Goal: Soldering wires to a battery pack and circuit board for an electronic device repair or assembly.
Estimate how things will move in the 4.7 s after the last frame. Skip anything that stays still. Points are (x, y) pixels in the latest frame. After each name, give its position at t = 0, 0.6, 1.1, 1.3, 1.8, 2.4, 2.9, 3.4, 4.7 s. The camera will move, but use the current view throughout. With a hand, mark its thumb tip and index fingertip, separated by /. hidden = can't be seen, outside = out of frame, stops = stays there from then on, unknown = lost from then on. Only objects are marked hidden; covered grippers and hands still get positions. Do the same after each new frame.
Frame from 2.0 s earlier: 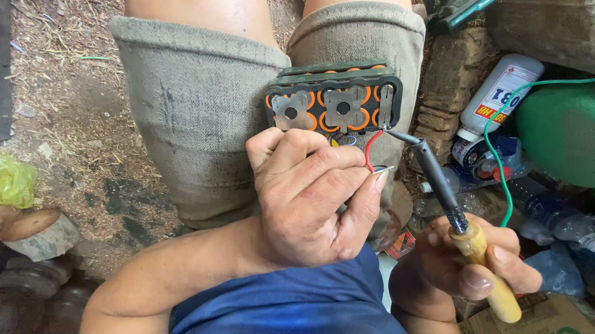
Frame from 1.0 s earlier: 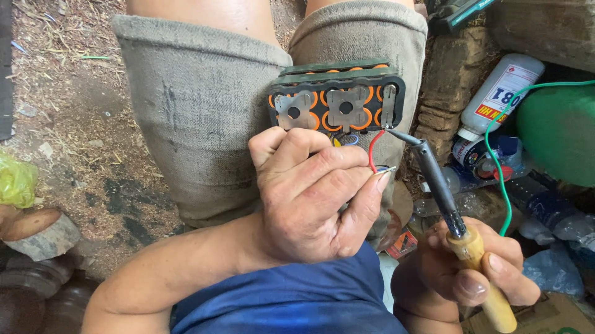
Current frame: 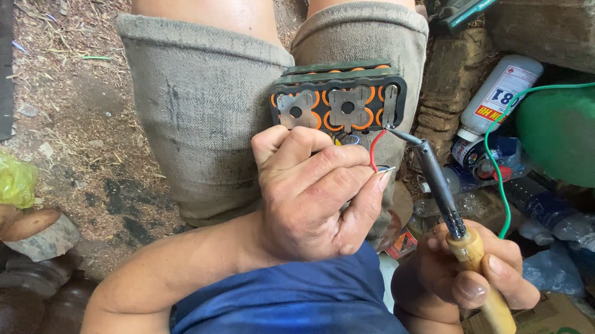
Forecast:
soldering iron with wooden handle: (456, 226) (459, 228) (457, 227) (457, 227) (458, 226) (458, 226) (458, 226) (459, 227) (481, 237)
right hand: (481, 291)/(501, 263) (488, 296)/(505, 265) (482, 297)/(502, 261) (479, 293)/(503, 260) (483, 296)/(503, 262) (482, 294)/(503, 260) (482, 292)/(502, 262) (483, 296)/(503, 262) (504, 312)/(521, 273)

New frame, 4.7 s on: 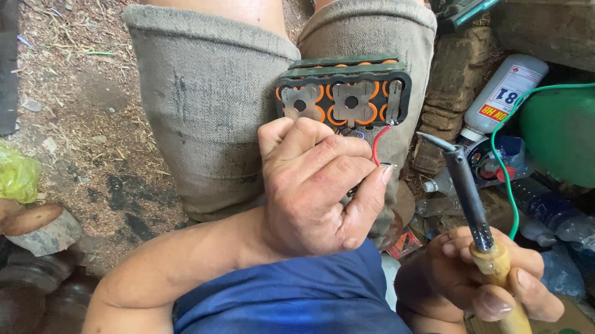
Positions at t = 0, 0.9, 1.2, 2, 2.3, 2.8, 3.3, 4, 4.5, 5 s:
soldering iron with wooden handle: (482, 237) (564, 220) (577, 196) (572, 167) (565, 166) (566, 167) outside (584, 176) (535, 151) (488, 73)
black battery pack with orange cells: (343, 96) (341, 101) (341, 101) (343, 105) (347, 110) (374, 115) (390, 142) (387, 161) (359, 146) (357, 132)
yellow circuit board with wires: (385, 166) (382, 170) (384, 171) (386, 176) (378, 184) (386, 191) (364, 178) (352, 210) (302, 138) (317, 161)
left hand: (383, 171)/(373, 172) (381, 175)/(372, 173) (381, 175)/(373, 175) (384, 181)/(378, 173) (362, 182)/(352, 165) (374, 154)/(396, 94) (342, 171)/(358, 78) (356, 185)/(368, 109) (258, 162)/(260, 101) (287, 191)/(310, 123)
right hand: (506, 312)/(523, 273) (593, 318)/(533, 244) outside/(540, 227) outside/(550, 195) (593, 252)/(558, 203) outside/(577, 210) outside (482, 255)/(538, 239) (453, 226)/(495, 217) (362, 162)/(451, 155)

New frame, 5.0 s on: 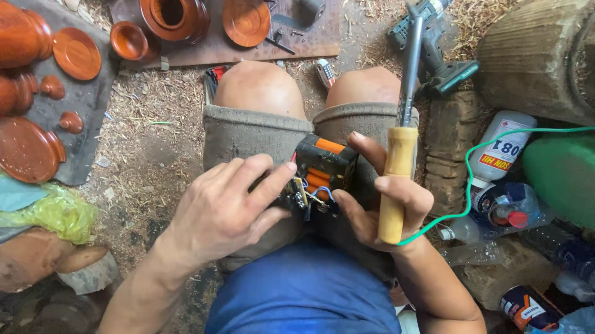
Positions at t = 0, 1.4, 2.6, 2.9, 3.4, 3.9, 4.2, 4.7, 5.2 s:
soldering iron with wooden handle: (403, 130) (399, 122) (399, 135) (378, 128) (391, 126) (396, 141) (397, 115) (393, 110) (438, 140)
black battery pack with orange cells: (325, 172) (321, 174) (326, 170) (328, 169) (326, 165) (330, 163) (326, 163) (333, 163) (332, 157)
yellow circuit board with wires: (299, 193) (276, 154) (286, 161) (287, 158) (289, 162) (300, 182) (302, 178) (302, 176) (316, 181)
left hand: (280, 217)/(291, 166) (271, 161)/(273, 146) (274, 171)/(272, 157) (273, 171)/(270, 155) (275, 175)/(271, 157) (282, 192)/(278, 176) (279, 198)/(275, 172) (320, 172)/(326, 161) (325, 171)/(318, 172)
right hand: (335, 194)/(384, 183) (326, 180)/(382, 175) (326, 183)/(385, 186) (282, 193)/(347, 179) (317, 173)/(372, 170) (336, 189)/(391, 182) (340, 174)/(398, 157) (342, 171)/(394, 157) (399, 194)/(423, 179)

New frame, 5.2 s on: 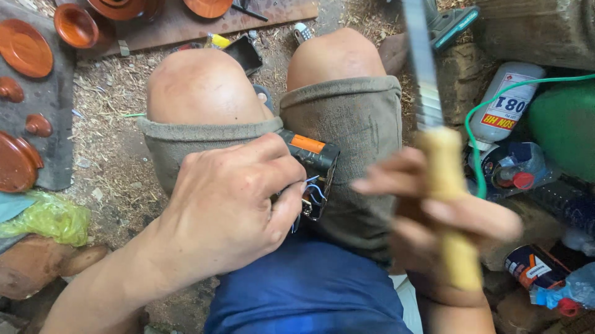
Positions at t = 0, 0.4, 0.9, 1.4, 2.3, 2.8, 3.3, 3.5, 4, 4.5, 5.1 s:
soldering iron with wooden handle: (435, 137) (563, 95) (450, 264) (415, 266) (392, 264) (383, 267) (380, 267) (410, 280) (443, 279) (454, 271) (449, 256)
black battery pack with orange cells: (309, 169) (321, 161) (329, 158) (329, 148) (326, 148) (324, 154) (322, 160) (322, 161) (322, 164) stops
left hand: (302, 187)/(294, 187) (303, 182)/(293, 178) (307, 179)/(298, 173) (302, 174)/(301, 165) (299, 172)/(296, 170) (296, 170)/(293, 169) (297, 169)/(292, 169) (297, 171)/(291, 171) (300, 177)/(292, 172) (297, 179)/(289, 175) (295, 178)/(286, 177)
right hand: (390, 203)/(418, 185) outside/(577, 266) (491, 286)/(463, 250) (447, 310)/(421, 294) (409, 306)/(394, 300) (380, 321)/(410, 303) (377, 321)/(408, 304) (425, 332)/(440, 316) (482, 333)/(445, 304) (488, 316)/(455, 286) (461, 308)/(487, 299)

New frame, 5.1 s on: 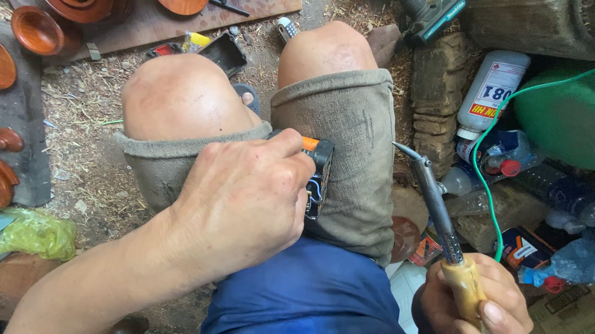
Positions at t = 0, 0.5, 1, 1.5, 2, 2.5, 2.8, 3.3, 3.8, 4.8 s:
soldering iron with wooden handle: (453, 251) (450, 249) (449, 246) (448, 245) (522, 220) (405, 211) (373, 224) (370, 245) (388, 184) (457, 236)
black battery pack with orange cells: (319, 168) (318, 169) (317, 168) (315, 168) (306, 169) (306, 169) (306, 189) (298, 205) (298, 205) (276, 223)
yellow circuit board with wires: hidden hidden hidden hidden (276, 192) (274, 219) (266, 235) (272, 230) (272, 234) (240, 285)
left hand: (300, 190)/(290, 189) (299, 191)/(290, 188) (297, 187)/(289, 185) (296, 189)/(288, 188) (276, 227)/(273, 181) (258, 231)/(255, 212) (255, 240)/(238, 222) (264, 267)/(251, 256) (259, 286)/(262, 269) outside/(260, 325)
right hand: (467, 302)/(490, 290) (460, 300)/(484, 290) (455, 298)/(469, 294) (456, 286)/(470, 284) (438, 319)/(466, 326) (351, 254)/(386, 269) (310, 260)/(354, 302) (313, 284)/(350, 322) (320, 238)/(390, 241) (439, 331)/(478, 274)

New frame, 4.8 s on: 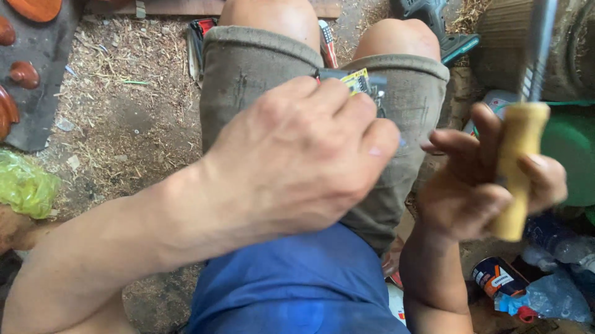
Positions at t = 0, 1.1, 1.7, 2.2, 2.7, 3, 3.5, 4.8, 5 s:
soldering iron with wooden handle: (527, 107) (433, 277) (455, 242) (444, 217) (446, 224) (445, 220) (431, 278) (376, 229) (376, 229)
black battery pack with orange cells: (358, 93) (351, 145) hidden hidden hidden hidden hidden hidden hidden
left hand: (364, 160)/(357, 140) (399, 90)/(404, 74) (410, 100)/(419, 77) (409, 100)/(416, 77) (410, 96)/(418, 78) (410, 96)/(418, 80) (414, 95)/(420, 78) (411, 101)/(418, 79) (412, 103)/(418, 80)
right hand: (502, 201)/(537, 156) (500, 323)/(458, 305) (510, 237)/(475, 245) (503, 242)/(469, 238) (493, 229)/(480, 251) (500, 234)/(482, 246) (480, 313)/(463, 299) (364, 271)/(391, 260) (365, 271)/(391, 260)

